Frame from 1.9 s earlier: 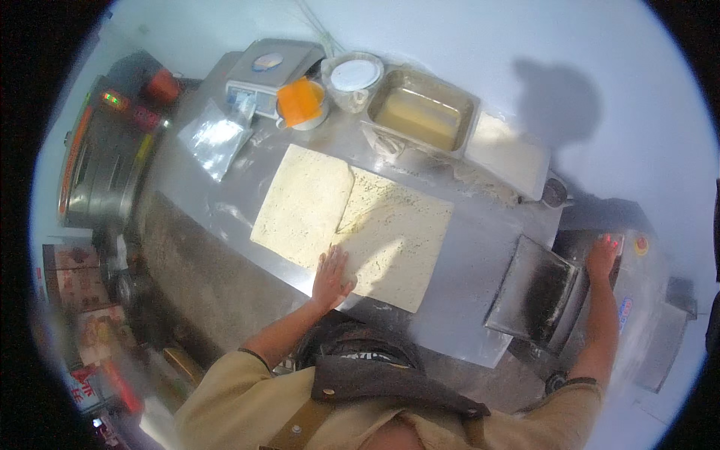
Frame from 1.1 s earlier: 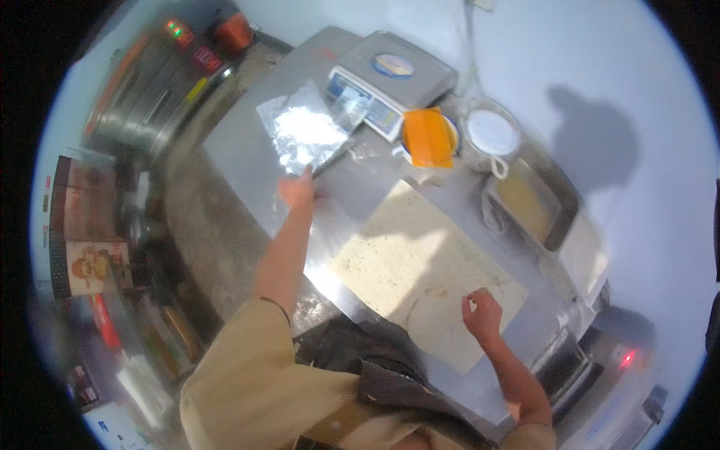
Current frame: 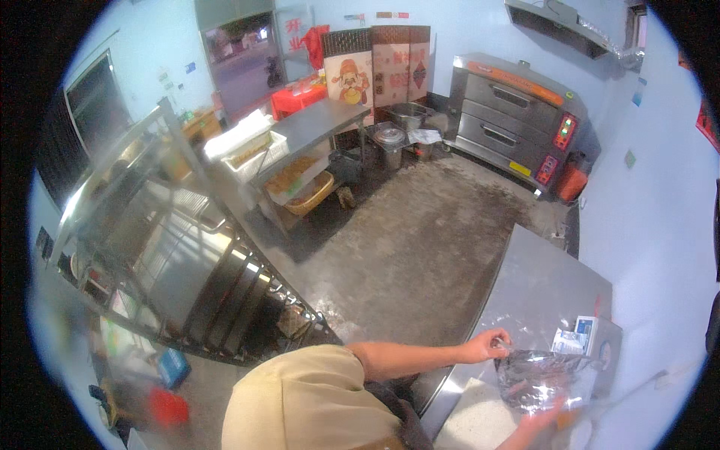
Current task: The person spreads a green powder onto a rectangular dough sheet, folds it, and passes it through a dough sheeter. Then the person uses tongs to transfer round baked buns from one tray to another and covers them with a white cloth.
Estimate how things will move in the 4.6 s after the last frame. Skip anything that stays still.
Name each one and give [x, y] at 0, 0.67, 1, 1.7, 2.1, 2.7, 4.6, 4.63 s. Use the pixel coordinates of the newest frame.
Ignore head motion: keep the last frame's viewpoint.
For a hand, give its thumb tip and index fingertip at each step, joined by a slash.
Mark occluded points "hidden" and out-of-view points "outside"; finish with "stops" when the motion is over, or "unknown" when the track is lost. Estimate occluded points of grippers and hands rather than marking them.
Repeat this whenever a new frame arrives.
silver foil bag: [538, 380] [559, 406] [551, 407] [539, 432] [535, 431] [527, 439] [560, 367] [559, 367]
left hand: [506, 353]/[508, 346] [534, 405]/[528, 403] [540, 387]/[537, 380] [554, 397]/[549, 390] [549, 378]/[546, 375] [541, 386]/[537, 382] [560, 338]/[556, 340] [559, 336]/[556, 339]
right hand: [564, 396]/[559, 383] [554, 418]/[568, 418] outside outside/[503, 448] outside/[503, 449] [492, 449]/[501, 440] [504, 410]/[512, 402] [504, 410]/[512, 402]

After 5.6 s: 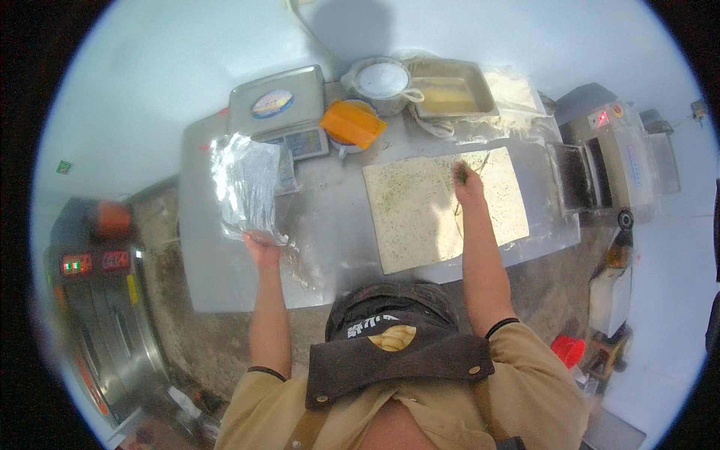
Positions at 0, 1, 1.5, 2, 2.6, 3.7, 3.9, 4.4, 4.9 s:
left hand: [259, 227]/[266, 213] [259, 209]/[256, 207] [355, 237]/[350, 229] [412, 235]/[405, 207] [407, 254]/[399, 224] [476, 251]/[470, 224] [478, 250]/[473, 222] [498, 238]/[498, 209] [478, 245]/[468, 218]
right hand: [481, 169]/[475, 167] [457, 203]/[456, 200] [457, 193]/[453, 190] [465, 239]/[463, 237] [541, 220]/[540, 218] [512, 195]/[508, 193] [521, 215]/[516, 212] [524, 236]/[523, 228] [478, 204]/[481, 179]

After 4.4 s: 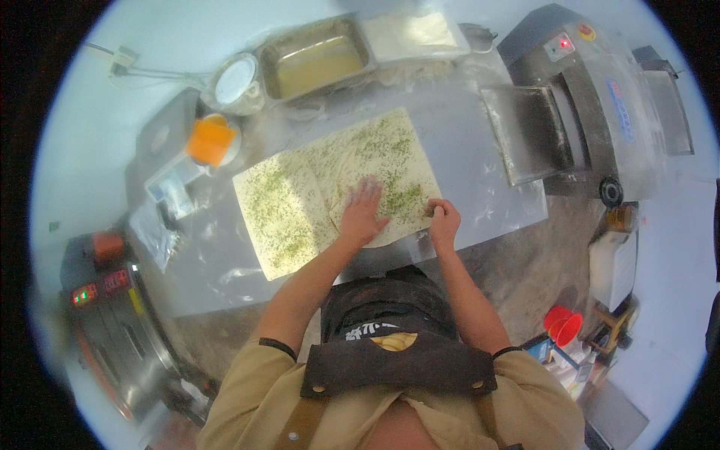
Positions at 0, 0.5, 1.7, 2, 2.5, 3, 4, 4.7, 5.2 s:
rectangular dough sheet: [338, 191] [338, 191] [338, 191] [338, 191] [338, 191] [338, 191] [338, 191] [338, 191] [330, 207]
left hand: [385, 218]/[377, 184] [359, 232]/[337, 204] [394, 214]/[369, 182] [381, 220]/[354, 190] [303, 237]/[265, 235] [306, 233]/[270, 230] [308, 233]/[277, 217] [284, 248]/[256, 249] [293, 257]/[274, 254]
right hand: [428, 208]/[426, 197] [348, 183]/[349, 152] [398, 199]/[399, 169] [399, 208]/[400, 177] [274, 218]/[256, 195] [260, 211]/[242, 194] [304, 206]/[298, 175] [342, 229]/[334, 200] [262, 181]/[252, 189]

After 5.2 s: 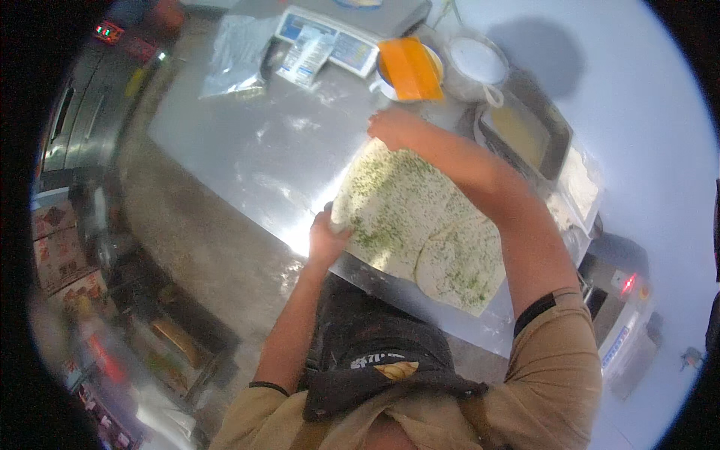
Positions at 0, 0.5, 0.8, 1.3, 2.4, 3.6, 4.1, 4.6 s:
rectangular dough sheet: [416, 225] [459, 236] [460, 240] [458, 238] [473, 246] stops
left hand: [350, 230]/[332, 207] [459, 298]/[464, 290] [464, 306]/[469, 300] [475, 309]/[485, 287] [425, 277]/[412, 252] [413, 227]/[418, 206] [430, 265]/[418, 238] [429, 261]/[407, 245]
right hand: [393, 144]/[373, 136] [514, 213]/[510, 208] [520, 228]/[518, 224] [502, 222]/[514, 202] [431, 285]/[439, 259] [396, 292]/[392, 269] [429, 313]/[421, 290] [449, 315]/[449, 296]

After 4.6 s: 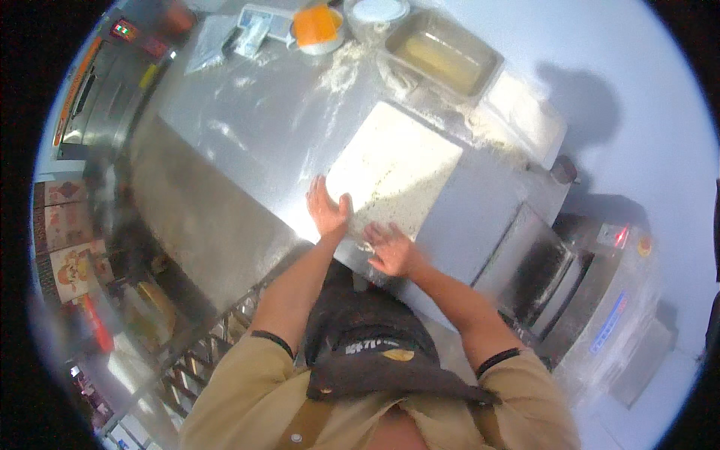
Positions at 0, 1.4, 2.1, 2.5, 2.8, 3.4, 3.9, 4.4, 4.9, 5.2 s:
left hand: [347, 194]/[323, 176] [358, 193]/[332, 167] [368, 170]/[349, 141] [362, 167]/[344, 140] [358, 166]/[341, 139] [359, 163]/[341, 138] [356, 163]/[338, 139] [364, 154]/[347, 136] [381, 151]/[379, 143] [373, 153]/[372, 144]
right hand: [372, 260]/[368, 234] [431, 152]/[448, 132] [399, 196]/[425, 177] [554, 226]/[563, 219] [600, 243]/[609, 234] [597, 248]/[607, 237] [592, 241]/[604, 233] [460, 194]/[474, 191] [428, 168]/[436, 169] [421, 172]/[432, 168]

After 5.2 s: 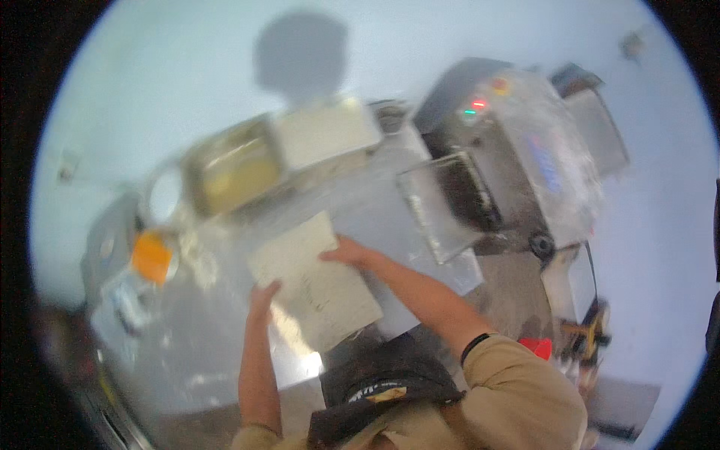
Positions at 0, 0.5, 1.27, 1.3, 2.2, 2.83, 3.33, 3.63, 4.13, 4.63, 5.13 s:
rectangular dough sheet: [314, 281] [528, 184] [595, 129] [595, 130] [596, 130] [593, 134] [579, 133] [578, 137] [556, 143] [468, 200] [472, 198]
left hand: [281, 283]/[273, 276] [462, 185]/[449, 153] [598, 104]/[594, 96] [596, 104]/[593, 97] [581, 112]/[573, 103] [565, 103]/[563, 91] [444, 184]/[445, 187] [460, 192]/[463, 196] [459, 196]/[458, 200] [463, 197]/[455, 199] [437, 193]/[430, 196]
right hand: [318, 258]/[319, 242] [550, 211]/[549, 186] [618, 138]/[619, 141] [616, 138]/[616, 142] [617, 142]/[623, 146] [610, 156]/[625, 163] [597, 127]/[607, 129] [593, 130]/[602, 128] [611, 162]/[612, 157] [508, 268]/[506, 257] [474, 223]/[456, 221]

